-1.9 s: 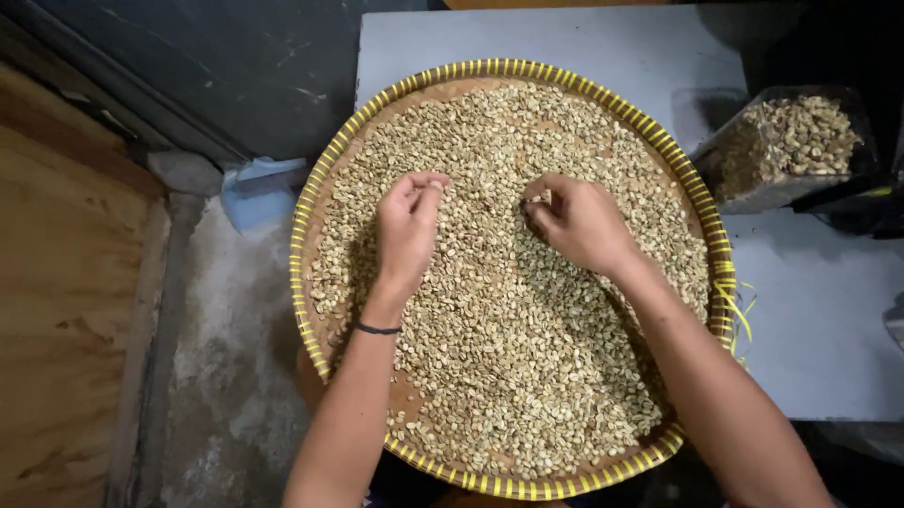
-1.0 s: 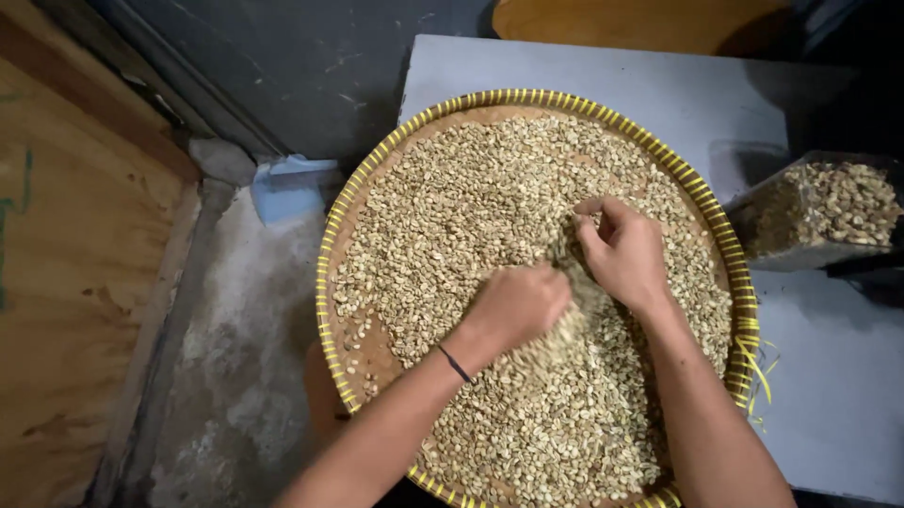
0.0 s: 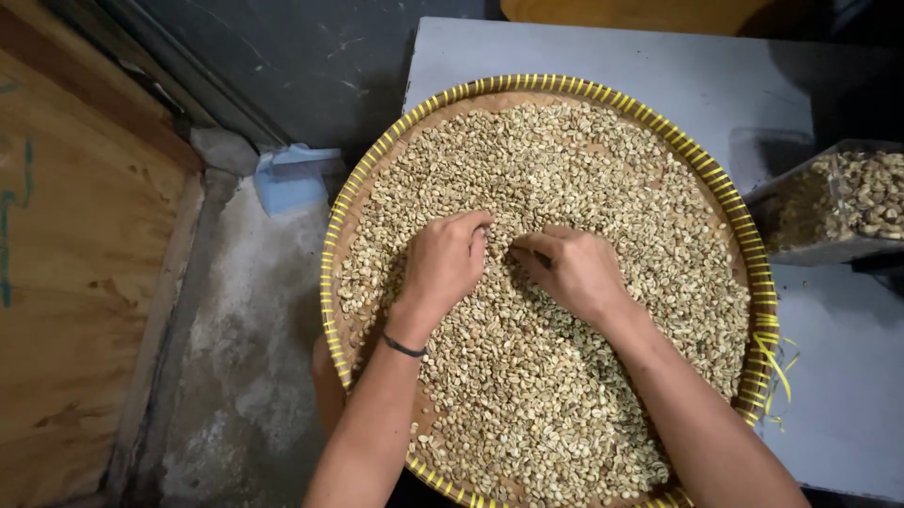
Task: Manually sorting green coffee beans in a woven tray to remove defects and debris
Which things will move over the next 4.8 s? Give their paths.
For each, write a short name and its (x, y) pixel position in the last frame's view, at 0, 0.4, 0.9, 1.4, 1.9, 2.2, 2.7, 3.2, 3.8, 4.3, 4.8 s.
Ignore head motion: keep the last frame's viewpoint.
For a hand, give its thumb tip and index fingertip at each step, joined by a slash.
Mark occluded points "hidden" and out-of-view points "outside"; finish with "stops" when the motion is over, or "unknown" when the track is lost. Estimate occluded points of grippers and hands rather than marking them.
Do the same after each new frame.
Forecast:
left hand: (478, 239)/(495, 231) (488, 247)/(493, 242) (469, 215)/(476, 225) (482, 218)/(480, 232) (472, 220)/(482, 216) (497, 246)/(494, 226) (522, 227)/(530, 213) (502, 183)/(510, 195) (488, 239)/(496, 237) (490, 224)/(491, 233) (489, 217)/(496, 218)
right hand: (522, 260)/(518, 250) (548, 238)/(547, 244) (521, 249)/(512, 239) (529, 263)/(530, 258) (515, 253)/(512, 244) (534, 266)/(536, 259) (593, 217)/(586, 216) (571, 225)/(560, 212) (581, 219)/(569, 224) (538, 243)/(538, 261) (548, 238)/(545, 243)

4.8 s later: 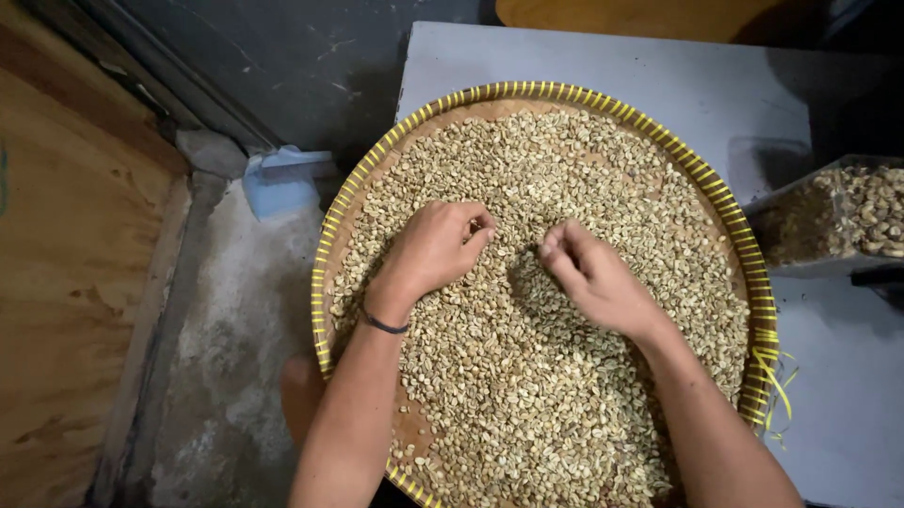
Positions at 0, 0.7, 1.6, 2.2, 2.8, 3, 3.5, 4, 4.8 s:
left hand: (484, 235)/(491, 236) (531, 268)/(531, 275) (532, 266)/(536, 265) (555, 248)/(554, 256) (565, 271)/(559, 270) (553, 239)/(550, 248) (552, 277)/(551, 264) (499, 208)/(498, 216) (516, 245)/(522, 242)
right hand: (545, 255)/(542, 261) (596, 250)/(570, 254) (597, 254)/(593, 255) (588, 293)/(577, 284) (633, 254)/(608, 267) (611, 273)/(599, 281) (599, 241)/(606, 254) (602, 231)/(595, 223) (556, 275)/(557, 272)

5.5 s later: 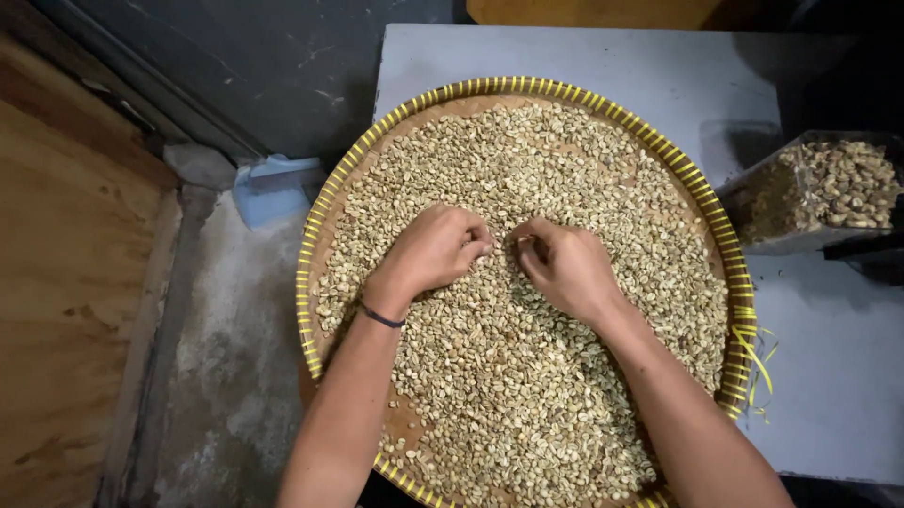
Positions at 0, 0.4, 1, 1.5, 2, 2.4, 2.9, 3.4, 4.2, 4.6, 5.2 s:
pile of green coffee beans: (520, 303) (520, 303) (520, 303) (520, 303) (520, 303) (521, 286) (519, 284) (514, 301) (525, 307) stops
handful of defective coffee beans: hidden hidden (464, 220) (521, 246) hidden hidden hidden hidden hidden hidden hidden
left hand: (482, 250)/(486, 252) (471, 199)/(472, 216) (469, 187)/(482, 196) (500, 218)/(532, 214) (700, 272)/(697, 193) (648, 302)/(634, 232) (627, 282)/(611, 216) (506, 213)/(469, 163) (638, 328)/(592, 246) (529, 296)/(512, 232) (554, 331)/(534, 248)
right hand: (524, 258)/(515, 245) (503, 252)/(498, 245) (511, 247)/(512, 247) (559, 224)/(546, 203) (628, 227)/(610, 237) outside/(892, 174) outside (605, 201)/(596, 189) (597, 211)/(587, 178) (582, 225)/(575, 188) (585, 224)/(576, 186)

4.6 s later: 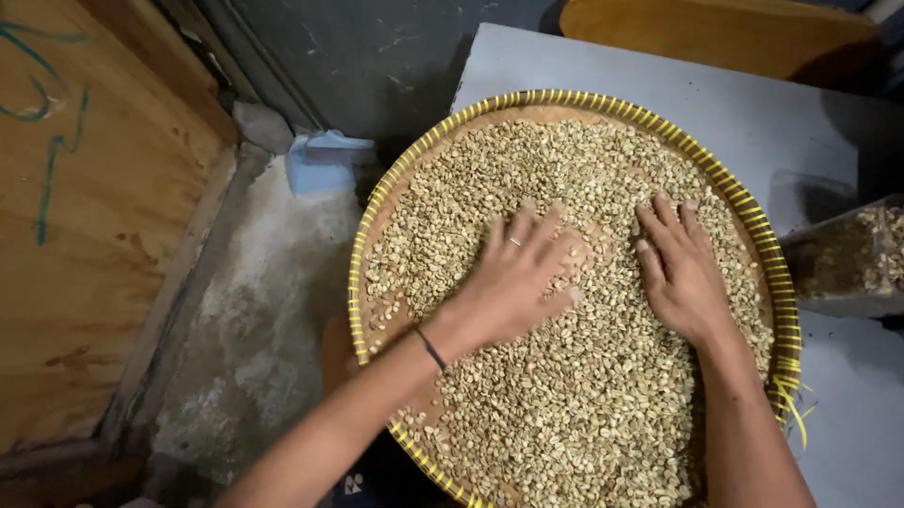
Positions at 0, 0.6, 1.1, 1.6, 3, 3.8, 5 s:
left hand: (580, 297)/(573, 235) (599, 334)/(589, 256) (597, 348)/(586, 279) (513, 274)/(527, 253) (515, 260)/(518, 251) (476, 200)/(491, 202) (492, 207)/(504, 210)
right hand: (640, 243)/(639, 208) (642, 243)/(638, 207) (639, 250)/(625, 217) (552, 239)/(549, 231) (539, 249)/(540, 244) (528, 249)/(514, 240) (566, 199)/(554, 211)

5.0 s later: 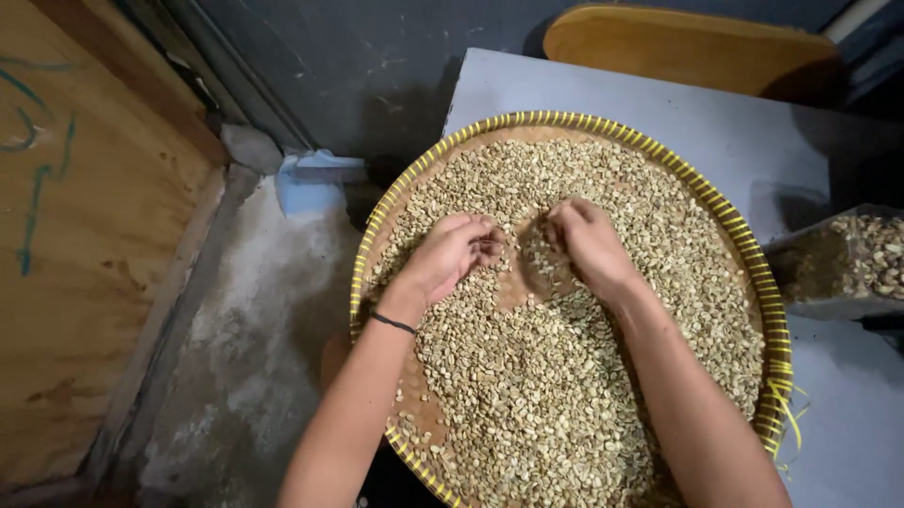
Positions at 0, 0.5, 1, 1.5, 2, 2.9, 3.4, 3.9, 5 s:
left hand: (488, 226)/(500, 228) (462, 209)/(469, 203) (491, 210)/(494, 209) (452, 175)/(464, 186) (476, 199)/(471, 194) (488, 232)/(498, 226) (469, 229)/(483, 223) (490, 226)/(492, 227) (491, 237)/(497, 232)
right hand: (559, 217)/(548, 229) (530, 216)/(528, 212) (567, 221)/(565, 233) (581, 215)/(563, 217) (617, 213)/(601, 209) (567, 243)/(564, 242) (534, 247)/(531, 239) (558, 228)/(559, 233) (543, 233)/(537, 234)

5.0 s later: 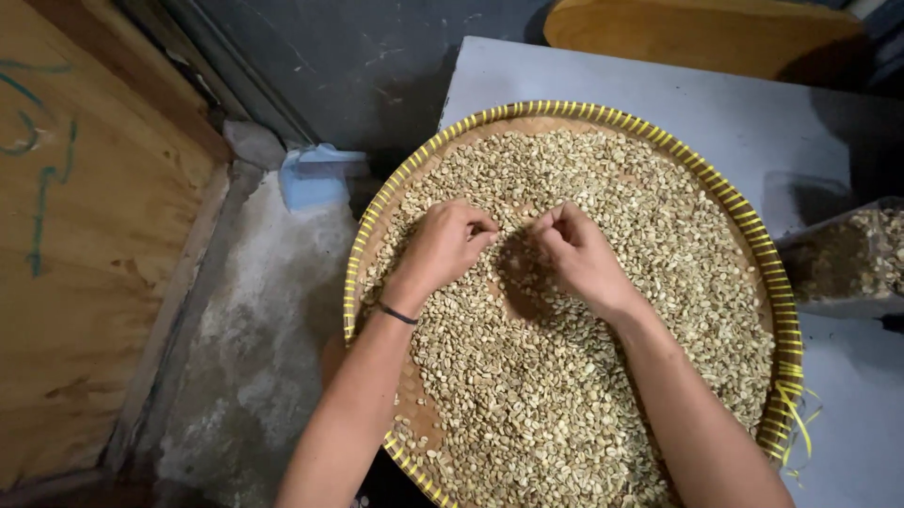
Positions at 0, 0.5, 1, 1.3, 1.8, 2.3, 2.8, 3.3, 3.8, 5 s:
left hand: (487, 239)/(493, 234) (479, 233)/(479, 233) (471, 211)/(469, 214) (477, 254)/(481, 252) (488, 239)/(487, 240) (461, 206)/(465, 207) (488, 251)/(489, 249) (487, 269)/(497, 259) (504, 279)/(511, 280) (495, 282)/(500, 281)
right hand: (539, 236)/(534, 237) (490, 288)/(480, 274) (509, 283)/(515, 271) (542, 246)/(543, 250) (522, 219)/(517, 209) (517, 223)/(515, 222) (609, 235)/(597, 238) (535, 268)/(530, 255) (540, 269)/(530, 257) (535, 269)/(524, 274)

